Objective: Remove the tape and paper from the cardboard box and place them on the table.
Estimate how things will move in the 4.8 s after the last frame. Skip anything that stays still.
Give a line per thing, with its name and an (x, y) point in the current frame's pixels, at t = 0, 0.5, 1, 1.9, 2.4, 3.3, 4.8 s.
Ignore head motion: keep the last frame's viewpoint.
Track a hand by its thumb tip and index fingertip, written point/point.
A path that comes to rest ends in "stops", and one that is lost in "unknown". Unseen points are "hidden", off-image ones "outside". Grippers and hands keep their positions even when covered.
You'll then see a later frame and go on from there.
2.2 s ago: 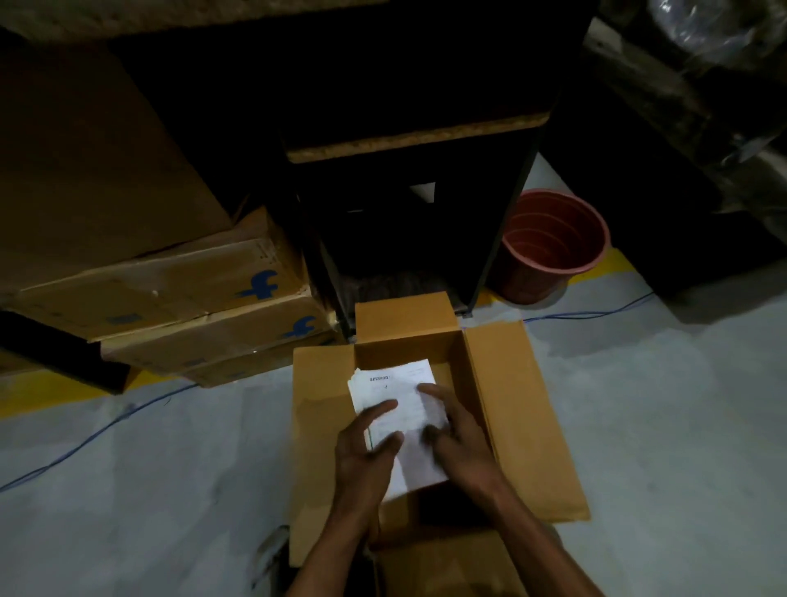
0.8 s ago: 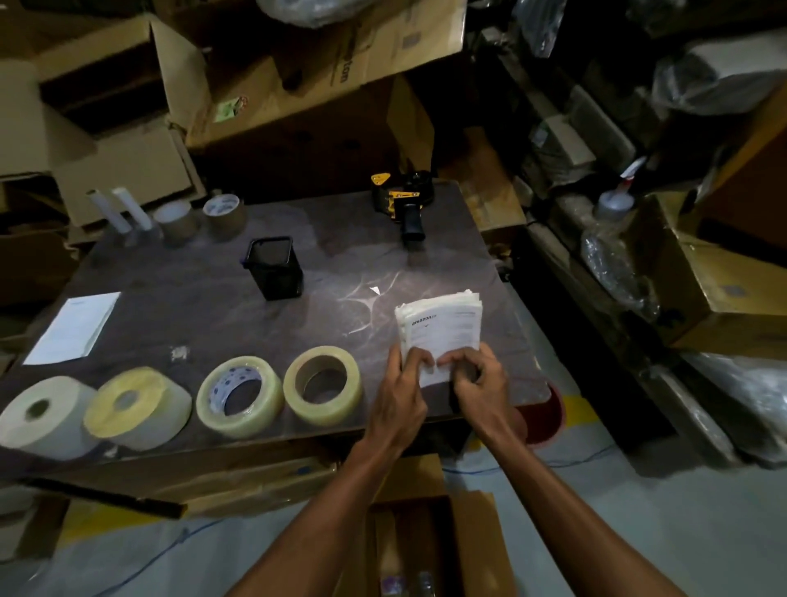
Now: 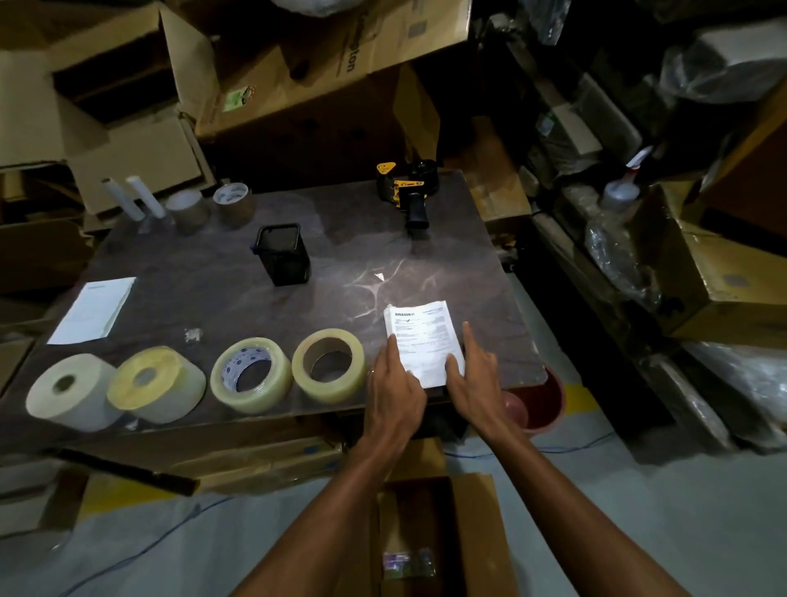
colorful flat packet: (408, 564) (408, 564) (408, 564) (399, 570) (398, 561) (410, 563) (449, 504)
small cardboard box: (418, 532) (418, 532) (418, 532) outside outside outside (420, 563)
left hand: (409, 371)/(393, 334) (384, 513)/(386, 498) (373, 589)/(366, 579) (376, 591)/(359, 566) (377, 588)/(357, 564) outside/(360, 574) (414, 554)/(423, 540)
right hand: (452, 356)/(466, 326) (456, 504)/(450, 499) (430, 583)/(430, 572) (408, 584)/(417, 564) (409, 595)/(408, 557) (419, 578)/(422, 560) (463, 582)/(453, 548)

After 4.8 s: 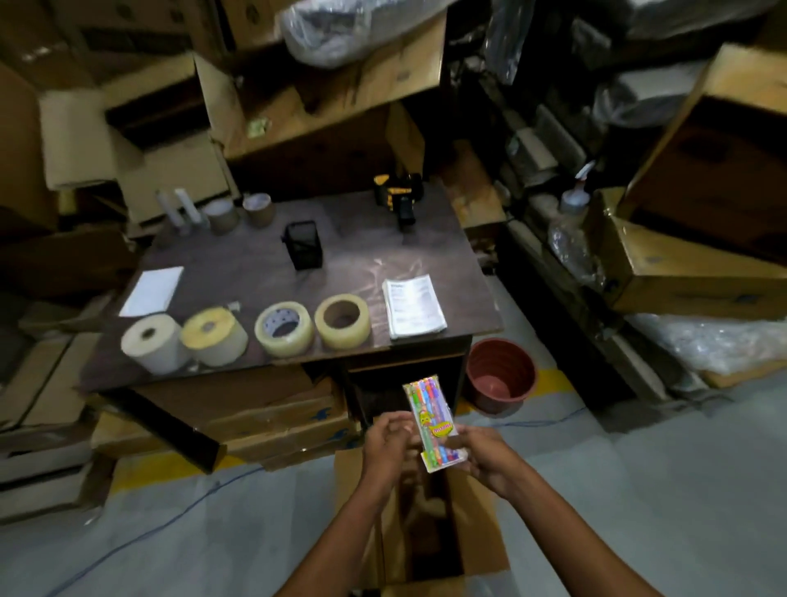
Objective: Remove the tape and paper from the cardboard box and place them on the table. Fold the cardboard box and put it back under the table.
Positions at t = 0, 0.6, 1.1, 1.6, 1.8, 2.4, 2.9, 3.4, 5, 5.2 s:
colorful flat packet: (434, 422) (464, 309) (464, 306) (469, 309) (469, 309) (469, 309) hidden hidden hidden hidden
small cardboard box: (424, 523) (424, 523) (424, 523) (424, 523) (424, 523) (424, 523) (414, 511) (412, 500) (415, 499) (416, 505)
left hand: (407, 432)/(413, 424) (377, 341)/(386, 340) (369, 344)/(381, 345) (386, 381)/(393, 379) (399, 428)/(396, 423) (396, 594)/(394, 589) outside (397, 584)/(373, 560) (377, 514)/(370, 495) (376, 511)/(372, 489)
right hand: (441, 451)/(435, 436) (467, 322)/(461, 314) (466, 309)/(465, 309) (494, 357)/(484, 349) (467, 432)/(460, 428) (458, 586)/outside outside (452, 553)/(469, 546) (419, 442)/(438, 423) (431, 458)/(434, 441)

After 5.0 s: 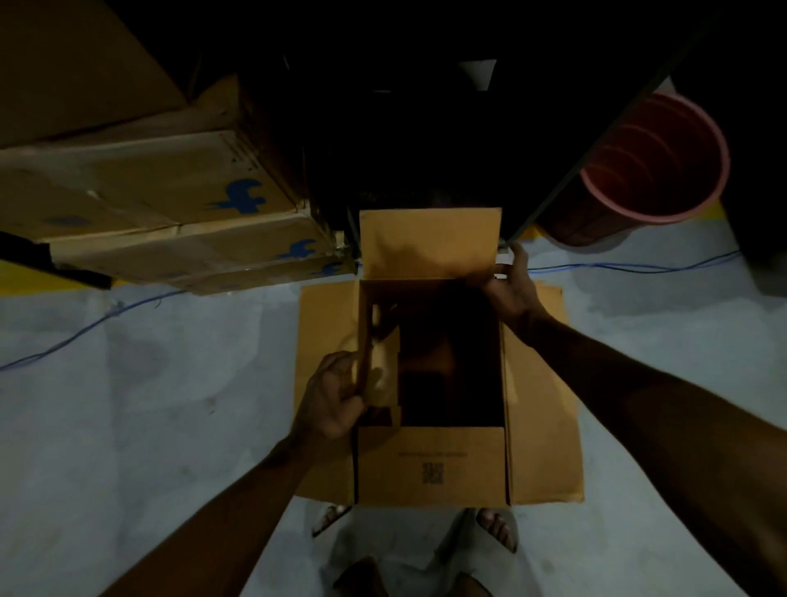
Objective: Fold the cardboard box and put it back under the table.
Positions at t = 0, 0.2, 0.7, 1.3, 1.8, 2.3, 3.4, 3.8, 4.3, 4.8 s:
small cardboard box: (433, 363) (433, 374) (435, 392) (460, 396) (476, 397) (439, 392) (452, 257) (452, 246) (448, 215) (446, 202)
left hand: (362, 393)/(352, 356) (360, 392)/(355, 350) (330, 404)/(279, 361) (410, 436)/(384, 378) (438, 468)/(427, 406) (421, 461)/(413, 412) (447, 327)/(393, 265) (431, 377)/(430, 292) (411, 282)/(419, 253) (409, 291)/(422, 239)
right hand: (463, 275)/(506, 241) (480, 307)/(490, 276) (474, 370)/(483, 307) (548, 424)/(580, 372) (542, 434)/(589, 383) (456, 473)/(469, 415) (478, 333)/(498, 251) (489, 358)/(486, 279) (501, 273)/(493, 254) (464, 290)/(482, 220)

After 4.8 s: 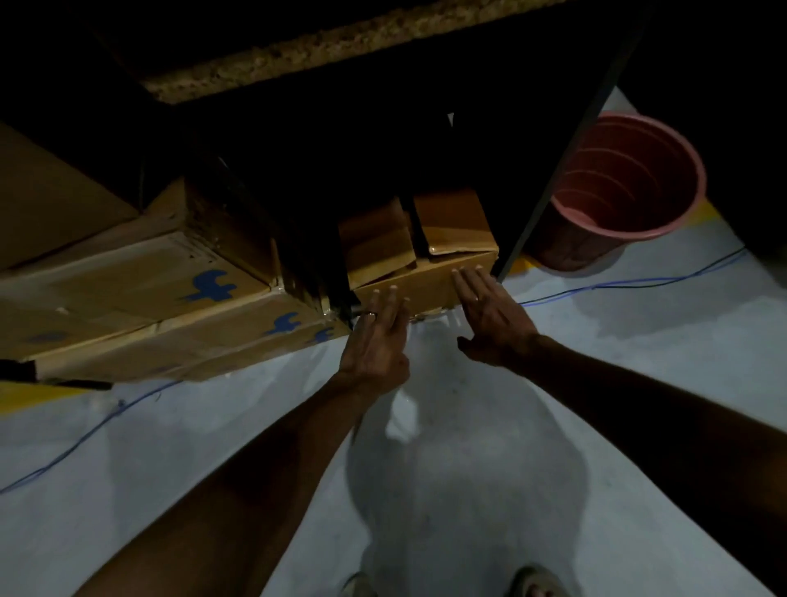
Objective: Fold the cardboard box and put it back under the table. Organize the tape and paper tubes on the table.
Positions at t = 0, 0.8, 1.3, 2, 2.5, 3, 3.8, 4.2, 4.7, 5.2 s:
small cardboard box: (418, 256) (401, 223) (401, 223) (401, 223) hidden hidden hidden hidden hidden hidden
left hand: (399, 352)/(402, 296) (404, 391)/(408, 343) unknown
right hand: (455, 341)/(460, 268) (446, 382)/(449, 311) unknown

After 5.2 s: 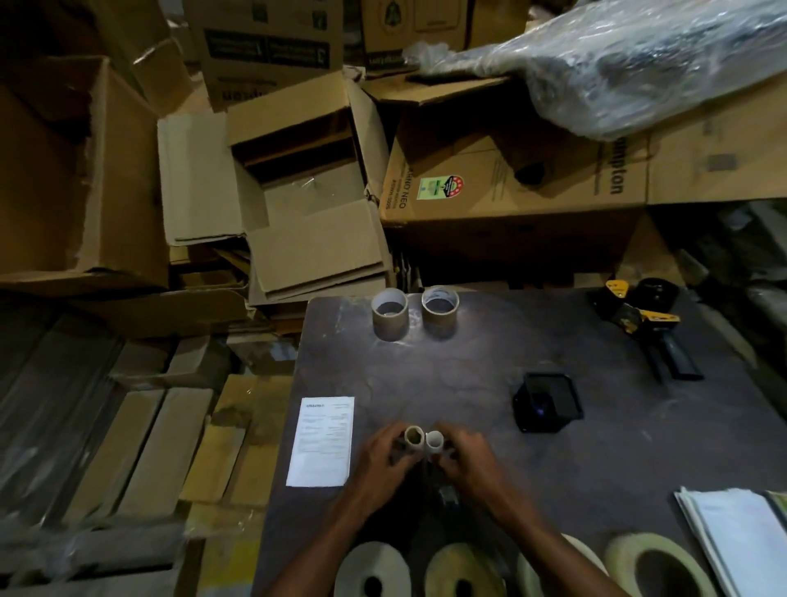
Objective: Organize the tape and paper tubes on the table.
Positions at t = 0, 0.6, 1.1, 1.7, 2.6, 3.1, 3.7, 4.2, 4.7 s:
thin brown tape roll: (390, 314) (390, 314) (390, 314) (393, 303) (415, 395) (417, 415) stops
thin brown tape roll: (440, 310) (440, 310) (440, 310) (436, 303) (451, 394) (456, 414) (463, 415) stops
left hand: (416, 457)/(415, 439) (391, 441)/(399, 408) (390, 336)/(385, 316) (406, 311)/(393, 284) (430, 396)/(415, 376) (409, 387)/(412, 392) (388, 468)/(388, 453) outside/(378, 537) outside/(393, 560)
right hand: (439, 459)/(434, 448) (455, 459)/(447, 434) (437, 325)/(440, 309) (426, 313)/(431, 281) (438, 411)/(440, 376) (455, 446)/(447, 380) (477, 509)/(476, 449) outside/(431, 549) outside/(433, 552)

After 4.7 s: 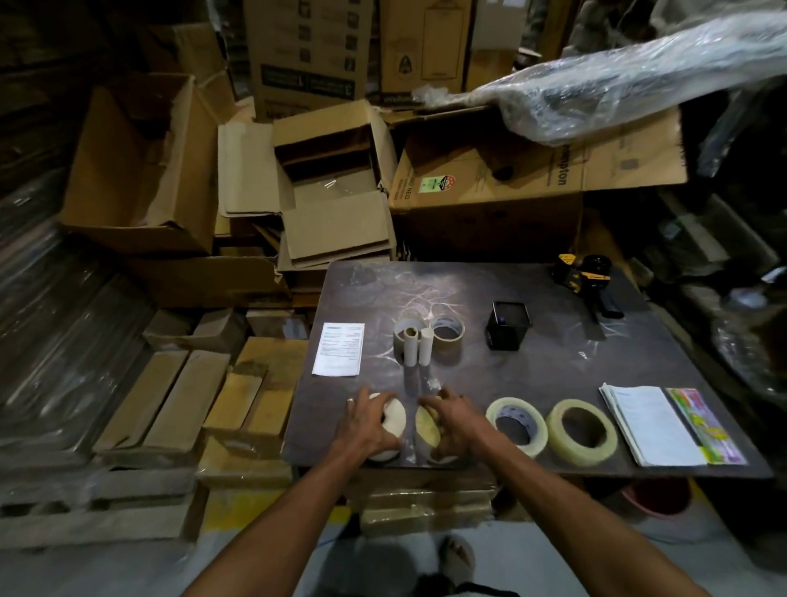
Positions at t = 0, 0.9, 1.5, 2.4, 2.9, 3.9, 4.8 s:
white label roll: (384, 425) (339, 305) (346, 270) (358, 269) stops
yellow-topped label roll: (437, 427) (393, 284) (389, 265) (391, 268) stops
clear tape roll with printed core: (515, 427) (515, 427) hidden hidden hidden (514, 432) (497, 407)
clear tape roll with brown core: (582, 432) hidden hidden hidden hidden (574, 444) (568, 400)
left hand: (401, 447)/(393, 399) (353, 304)/(343, 272) (356, 262)/(348, 241) (372, 267)/(359, 242) (374, 262)/(366, 250) (536, 422)/(516, 396) (548, 418)/(518, 370)
right hand: (426, 451)/(422, 400) (388, 302)/(380, 253) (377, 270)/(381, 238) (382, 272)/(385, 242) (400, 269)/(411, 242) (551, 405)/(551, 377) (585, 416)/(565, 358)

